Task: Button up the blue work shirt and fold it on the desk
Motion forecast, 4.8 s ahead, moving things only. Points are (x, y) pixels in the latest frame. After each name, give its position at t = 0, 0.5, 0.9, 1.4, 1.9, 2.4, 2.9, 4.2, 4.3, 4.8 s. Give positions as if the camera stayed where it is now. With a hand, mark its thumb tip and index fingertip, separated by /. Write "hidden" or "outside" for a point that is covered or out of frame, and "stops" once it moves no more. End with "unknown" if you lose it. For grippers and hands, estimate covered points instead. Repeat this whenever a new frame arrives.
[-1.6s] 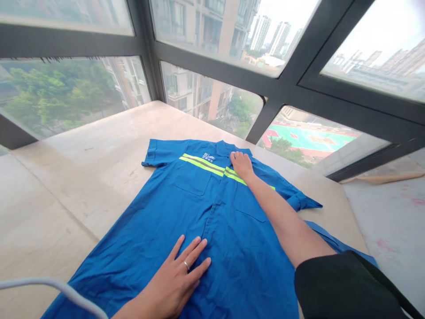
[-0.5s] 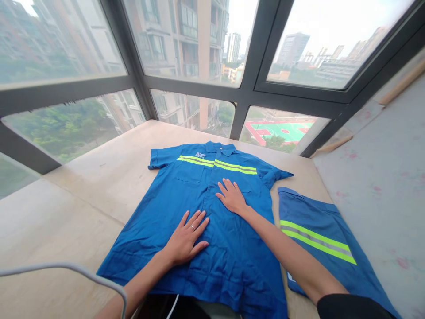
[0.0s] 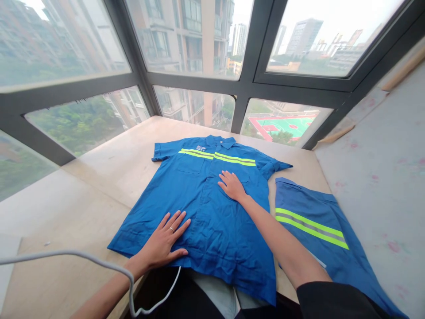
blue button-up work shirt with reflective stripes: (205, 200) (205, 200) (205, 200) (205, 200) (203, 181) (203, 184) (205, 183) (196, 183) (198, 182) (201, 180)
left hand: (184, 252)/(190, 223) (172, 254)/(175, 227) (220, 202)/(216, 186) (250, 181)/(247, 169) stops
right hand: (219, 183)/(219, 176) (215, 190)/(216, 179) (222, 186)/(219, 175) (273, 162)/(276, 160) (283, 164)/(283, 164) (278, 170)/(280, 167) (281, 164)/(280, 160) (276, 168)/(279, 165) (277, 164)/(280, 162) (263, 150)/(266, 149)

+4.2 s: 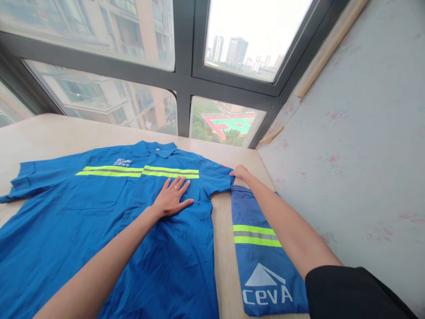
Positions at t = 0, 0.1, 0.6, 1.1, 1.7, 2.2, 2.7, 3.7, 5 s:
blue button-up work shirt with reflective stripes: (125, 222) (126, 221) (125, 225) (127, 221) (131, 225) (131, 227) (128, 231) stops
left hand: (192, 200)/(190, 181) (193, 201)/(190, 182) (200, 191)/(193, 180) (208, 181)/(202, 169) (181, 162)/(186, 164) (175, 173)/(168, 163) (210, 171)/(209, 162) (197, 187)/(199, 175) (195, 200)/(198, 195)
right hand: (229, 174)/(232, 171) (229, 170)/(232, 167) (212, 159)/(216, 157) (221, 173)/(223, 170) (186, 183)/(182, 173) (197, 202)/(199, 185) (194, 209)/(195, 193) (195, 224)/(199, 205) (200, 210)/(195, 200)

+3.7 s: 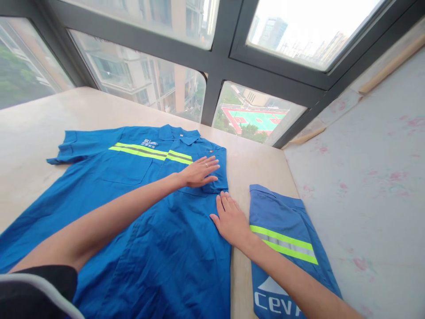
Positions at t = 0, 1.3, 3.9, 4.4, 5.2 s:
blue button-up work shirt with reflective stripes: (147, 208) (147, 208) (166, 212) (159, 213) (165, 207)
left hand: (218, 179)/(220, 167) (215, 192)/(217, 187) (74, 158)/(59, 161) (85, 146)/(91, 143) (142, 159)/(133, 147)
right hand: (211, 215)/(217, 197) (219, 202)/(215, 192) (136, 203)/(133, 199) (134, 200)/(129, 203) (137, 199)/(129, 199)

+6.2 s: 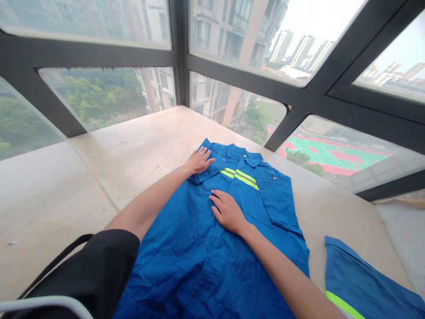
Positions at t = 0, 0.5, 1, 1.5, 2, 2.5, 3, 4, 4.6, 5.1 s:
left hand: (214, 160)/(210, 152) (214, 151)/(212, 145) (211, 150)/(206, 141) (195, 173)/(193, 161) (168, 184)/(168, 174) (172, 172)/(176, 171) (163, 166)/(168, 166) (190, 176)/(183, 164) (190, 176)/(183, 164) (200, 203)/(195, 186)
right hand: (213, 207)/(208, 197) (213, 208)/(208, 197) (213, 208)/(208, 197) (212, 208)/(208, 197) (213, 208)/(208, 197) (213, 208)/(208, 197) (213, 208)/(208, 197) (213, 209)/(208, 198) (213, 207)/(219, 190) (214, 207)/(218, 190)

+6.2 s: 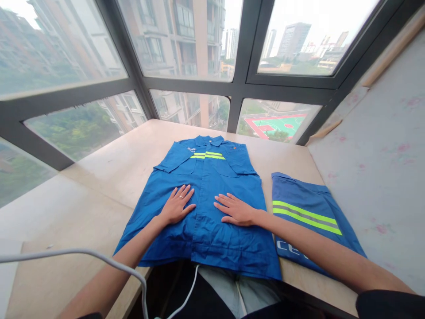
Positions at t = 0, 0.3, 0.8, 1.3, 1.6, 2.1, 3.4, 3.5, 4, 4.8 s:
blue button-up work shirt with reflective stripes: (203, 193) (203, 193) (203, 193) (203, 193) (203, 193) (203, 187) (190, 203) (191, 202) (191, 192) (191, 186)
right hand: (221, 221)/(213, 204) (223, 206)/(217, 192) (226, 204)/(224, 190) (234, 265)/(224, 225) (235, 262)/(227, 240) (244, 240)/(238, 236) (260, 168)/(261, 174) (252, 166)/(253, 172) (231, 145)/(232, 151) (232, 142)/(231, 146)

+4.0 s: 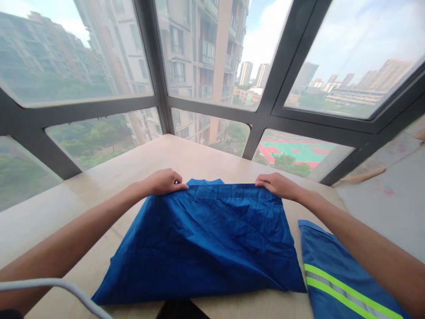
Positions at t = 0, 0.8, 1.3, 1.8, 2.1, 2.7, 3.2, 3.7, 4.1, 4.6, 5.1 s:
blue button-up work shirt with reflective stripes: (206, 237) (203, 222) (205, 226) (202, 219) (202, 219) (199, 219) stops
left hand: (188, 186)/(177, 190) (168, 174)/(159, 178) (174, 171)/(170, 170) (206, 196)/(202, 185) (205, 196)/(201, 185) (202, 228)/(203, 207) unknown
right hand: (257, 182)/(257, 188) (251, 173)/(250, 176) (249, 172)/(249, 174) (215, 199)/(216, 189) (228, 195)/(233, 184) (237, 190)/(238, 191) (239, 193)/(239, 190) (243, 190)/(243, 192) (244, 188)/(245, 186) (254, 193)/(253, 194) (256, 190)/(255, 193)

